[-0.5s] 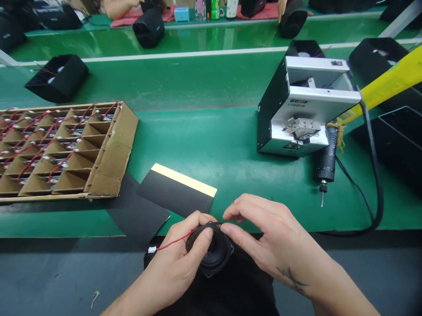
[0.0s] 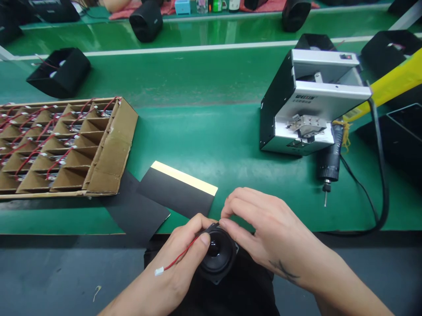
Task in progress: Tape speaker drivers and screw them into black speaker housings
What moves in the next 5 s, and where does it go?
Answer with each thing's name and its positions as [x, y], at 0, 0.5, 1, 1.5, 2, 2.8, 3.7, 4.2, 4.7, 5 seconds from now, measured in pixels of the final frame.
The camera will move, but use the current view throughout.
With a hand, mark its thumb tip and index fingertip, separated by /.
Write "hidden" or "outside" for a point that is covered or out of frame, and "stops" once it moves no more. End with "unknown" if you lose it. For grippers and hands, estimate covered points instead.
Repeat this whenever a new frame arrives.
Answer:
black speaker driver with red wire: [216, 252] [217, 250] [218, 250] [220, 246] [222, 243] [228, 238] [211, 224] [174, 163] [191, 122] [195, 120]
left hand: [210, 230]/[216, 247] [213, 222]/[213, 243] [216, 223]/[218, 243] [220, 221]/[221, 235] [222, 222]/[223, 233] [226, 217]/[228, 228] [205, 195]/[215, 205] [146, 177]/[145, 143] [73, 106]/[75, 110] [113, 106]/[111, 106]
right hand: [224, 221]/[229, 226] [225, 217]/[231, 228] [231, 220]/[232, 231] [233, 221]/[232, 231] [234, 220]/[236, 231] [235, 218]/[242, 227] [237, 198]/[228, 185] [173, 149]/[174, 151] [186, 105]/[192, 116] [196, 103]/[197, 109]

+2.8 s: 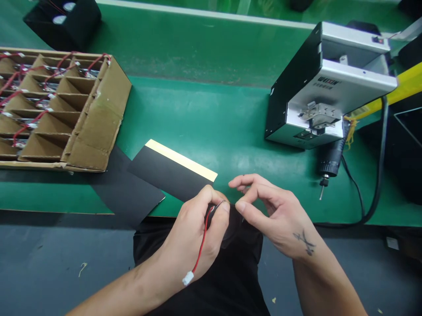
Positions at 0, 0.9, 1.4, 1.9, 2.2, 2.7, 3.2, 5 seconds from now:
black speaker driver with red wire: [228, 224] [214, 208] [170, 139] [191, 98] [196, 97] [193, 93] stops
black speaker driver with red wire: hidden hidden hidden hidden hidden outside [143, 147] [217, 129]
black foam tape sheet with yellow edge: [173, 170] [173, 170] [173, 170] [173, 170] [173, 170] [173, 170] [173, 170] [149, 177]
left hand: [228, 203]/[228, 214] [211, 177]/[219, 189] [142, 148]/[141, 109] [44, 54]/[48, 60] [100, 65]/[97, 66] outside [104, 84]/[140, 103] [144, 157]/[162, 169]
right hand: [237, 204]/[243, 214] [242, 184]/[233, 170] [175, 121]/[174, 127] [190, 78]/[195, 93] [200, 78]/[201, 86] [221, 78]/[219, 89] [137, 111]/[143, 129] [151, 159]/[148, 160]

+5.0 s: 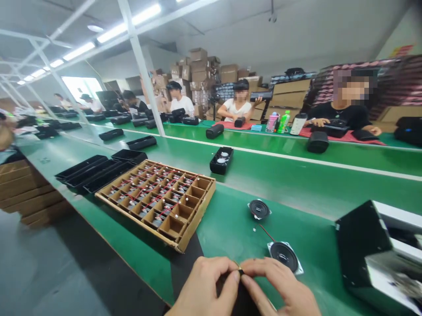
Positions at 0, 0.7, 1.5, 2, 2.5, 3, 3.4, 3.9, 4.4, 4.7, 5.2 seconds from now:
black speaker driver with red wire: [284, 257] [284, 257] [281, 263] [276, 303] outside outside outside outside outside outside outside
black foam tape sheet with yellow edge: [241, 297] [234, 279] [246, 274] stops
left hand: [238, 273]/[243, 287] [211, 234]/[210, 234] [288, 266]/[281, 255] [289, 297]/[292, 301] outside outside outside outside outside [274, 315]/outside [271, 314]/outside

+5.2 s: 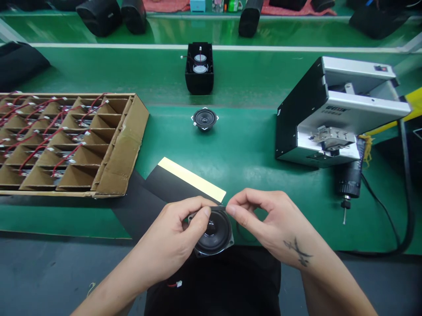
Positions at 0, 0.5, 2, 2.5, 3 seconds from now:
black speaker driver with red wire: [212, 233] [212, 239] [212, 241] [211, 253] [206, 256]
thin black foam tape strip: [221, 209] [224, 213] [228, 220] [231, 231] [228, 233]
left hand: [213, 206]/[224, 214] [214, 211]/[211, 226] [212, 215]/[224, 231] [213, 227]/[217, 246] [206, 235]/[219, 244]
right hand: [228, 206]/[230, 219] [232, 211]/[239, 227] [234, 223]/[227, 224] [244, 228]/[255, 243] [244, 231]/[249, 250]

